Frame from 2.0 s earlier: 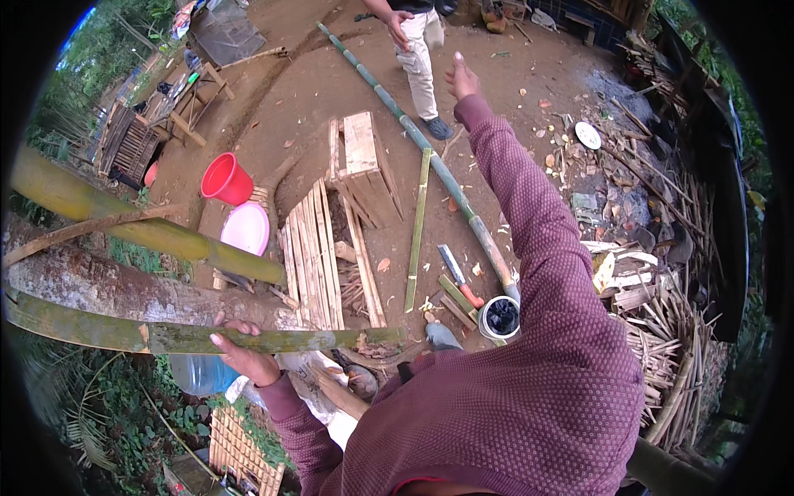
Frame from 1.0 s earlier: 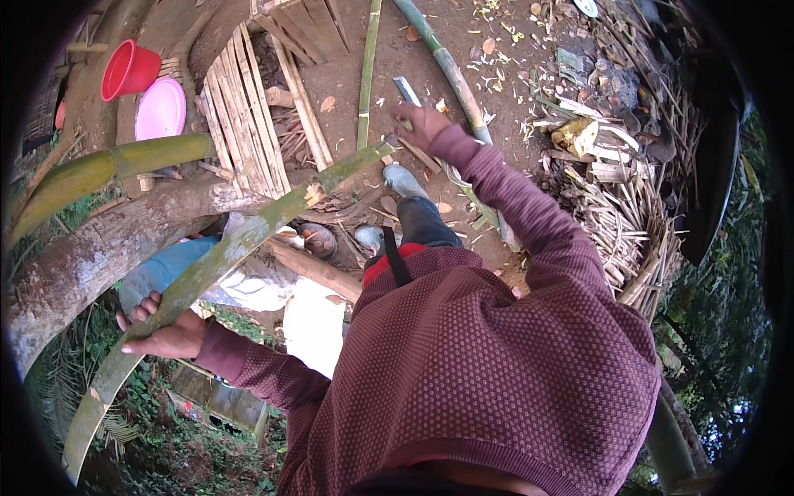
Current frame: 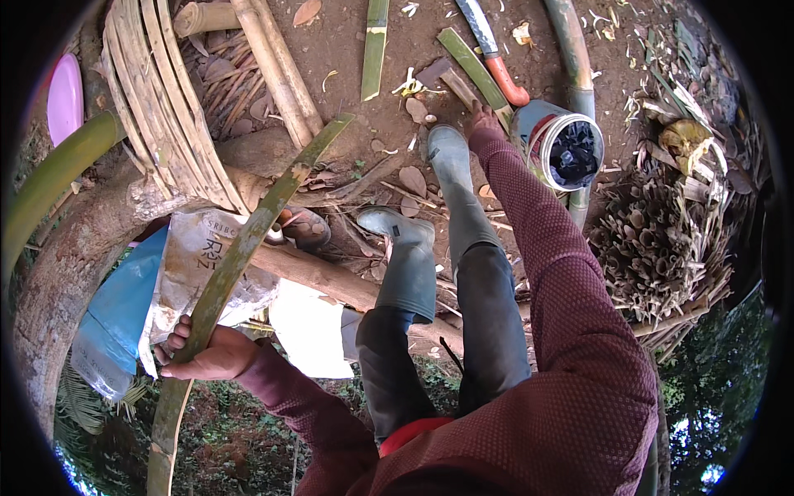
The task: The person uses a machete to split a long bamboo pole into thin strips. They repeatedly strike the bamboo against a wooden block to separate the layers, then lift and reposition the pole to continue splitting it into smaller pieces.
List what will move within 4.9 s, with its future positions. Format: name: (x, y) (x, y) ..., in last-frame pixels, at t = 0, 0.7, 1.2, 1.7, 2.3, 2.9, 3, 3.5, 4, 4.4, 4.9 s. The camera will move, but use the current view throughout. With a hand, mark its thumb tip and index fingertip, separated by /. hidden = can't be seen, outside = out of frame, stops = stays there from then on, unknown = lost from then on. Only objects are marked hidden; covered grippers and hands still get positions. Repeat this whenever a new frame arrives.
long split bamboo strip with nails: (227, 275) (238, 254) (239, 261) (247, 261) (240, 269) (293, 273) (305, 265) (332, 191) (345, 184) (350, 182) (343, 182)
hatchet with wooden handle: (455, 87) (440, 99) (373, 151) (379, 145) (385, 129) (415, 110) (415, 109) (393, 62) (373, 44) (372, 40) (350, 37)
left hand: (160, 379)/(159, 353) (157, 344)/(162, 337) (167, 342)/(186, 343) (182, 338)/(193, 338) (182, 335)/(192, 335) (254, 350)/(259, 333) (270, 345)/(274, 329) (306, 279)/(308, 262) (321, 258)/(326, 243) stops
right hand: (473, 120)/(475, 106) (456, 124)/(458, 121) (369, 152)/(370, 166) (378, 139)/(379, 153) (378, 131)/(384, 143) (412, 146)/(417, 141) (416, 145)/(421, 142) (412, 100)/(403, 64) (388, 69)/(364, 45) (385, 64)/(360, 41) (378, 69)/(352, 38)

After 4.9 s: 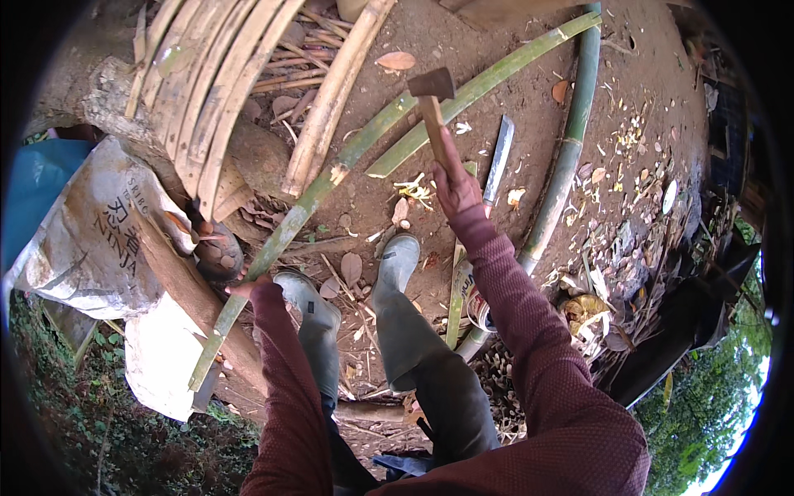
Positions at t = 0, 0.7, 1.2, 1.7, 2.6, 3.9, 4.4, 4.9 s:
hatchet with wooden handle: (435, 124) (691, 324) hidden hidden hidden hidden hidden hidden
right hand: (442, 172)/(457, 136) (639, 383)/(651, 362) unknown

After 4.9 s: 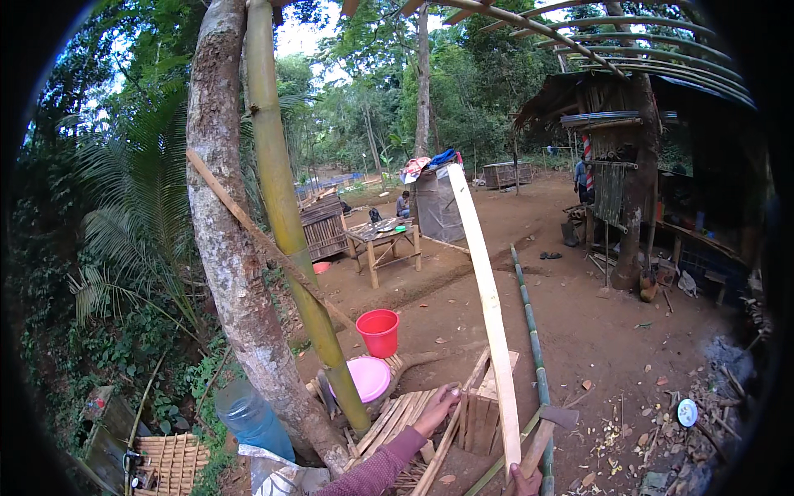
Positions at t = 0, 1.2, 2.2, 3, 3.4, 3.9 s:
long split bamboo strip with nails: (493, 316) (616, 390) (622, 359) (606, 234) (618, 275) (568, 228)
hatchet with wooden handle: (540, 444) (580, 447) (595, 423) (613, 351) (619, 324) (589, 298)
wooden crate: (484, 403) (490, 390) (489, 416) (468, 402) stops
left hand: (456, 392)/(459, 386) (474, 393)/(467, 385) (465, 421)/(457, 416) (279, 158)/(244, 150) unknown
right hand: (516, 473)/(524, 464) (557, 455)/(561, 462) (578, 422)/(586, 435) (585, 354)/(601, 362) (599, 329)/(611, 340) (569, 304)/(580, 309)

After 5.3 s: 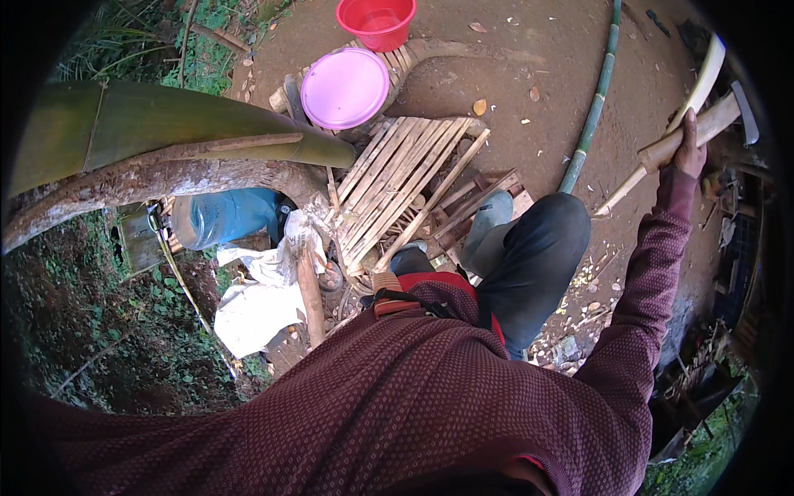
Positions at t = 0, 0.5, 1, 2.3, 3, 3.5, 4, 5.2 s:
long split bamboo strip with nails: (701, 87) (640, 0) hidden hidden hidden hidden hidden hidden
hatchet with wooden handle: (701, 128) (660, 32) hidden hidden hidden hidden hidden hidden
right hand: (685, 111)/(684, 114) (639, 22)/(636, 29) (715, 75)/(708, 80) unknown

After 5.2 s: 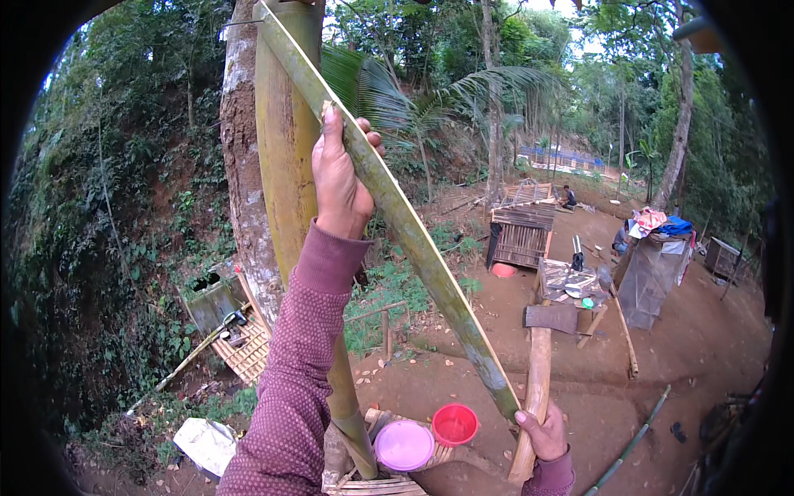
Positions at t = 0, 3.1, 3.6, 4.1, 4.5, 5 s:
long split bamboo strip with nails: (397, 211) (411, 242) (383, 253) (425, 223) (578, 284) (623, 288)
hatchet with wooden handle: (538, 378) (532, 392) (484, 410) (466, 407) (528, 414) (578, 371)
left hand: (326, 112)/(349, 117) (254, 57)/(263, 44) (296, 66)/(309, 60) (345, 89)/(332, 61) (295, 142)/(260, 117) (288, 143)/(252, 122)
right hand: (519, 413)/(523, 398) (489, 411)/(494, 406) (451, 428)/(456, 421) (428, 418)/(435, 409) (484, 416)/(493, 410) (535, 370)/(542, 365)

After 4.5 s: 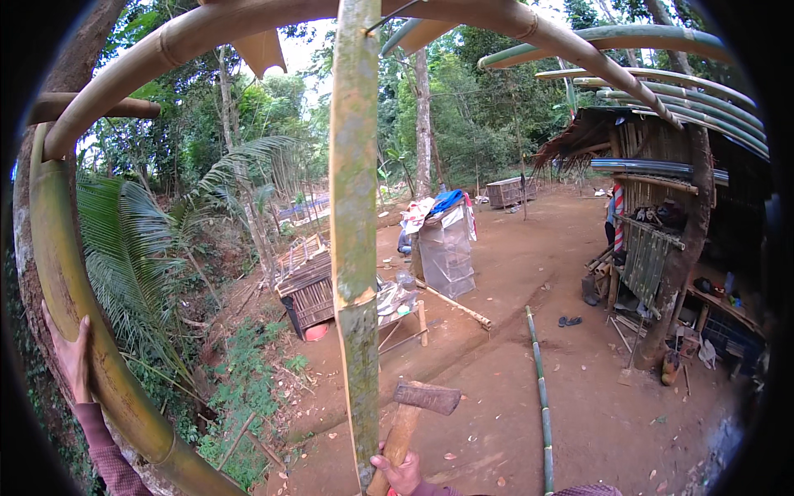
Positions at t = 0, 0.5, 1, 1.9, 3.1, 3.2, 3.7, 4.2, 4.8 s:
long split bamboo strip with nails: (357, 316) (390, 298) (365, 285) (321, 321) (227, 349) (225, 347) (223, 317) (286, 210) (292, 201)
hatchet with wooden handle: (403, 432) (403, 379) (378, 367) (368, 331) (282, 345) (279, 343) (258, 345) (301, 281) (296, 287)
left hand: (82, 319)/(51, 301) (78, 322)/(48, 308) (77, 322)/(49, 310) (90, 329)/(63, 313) (150, 467)/(127, 444) (156, 477)/(133, 451) (173, 472)/(151, 459) (171, 474)/(148, 466) (170, 475)/(148, 466)
right hand: (370, 458)/(374, 450) (366, 404)/(371, 395) (333, 393)/(336, 384) (318, 345)/(323, 325) (260, 312)/(264, 293) (258, 310)/(262, 291) (226, 328)/(231, 301) (228, 327)/(226, 316) (223, 332)/(222, 330)

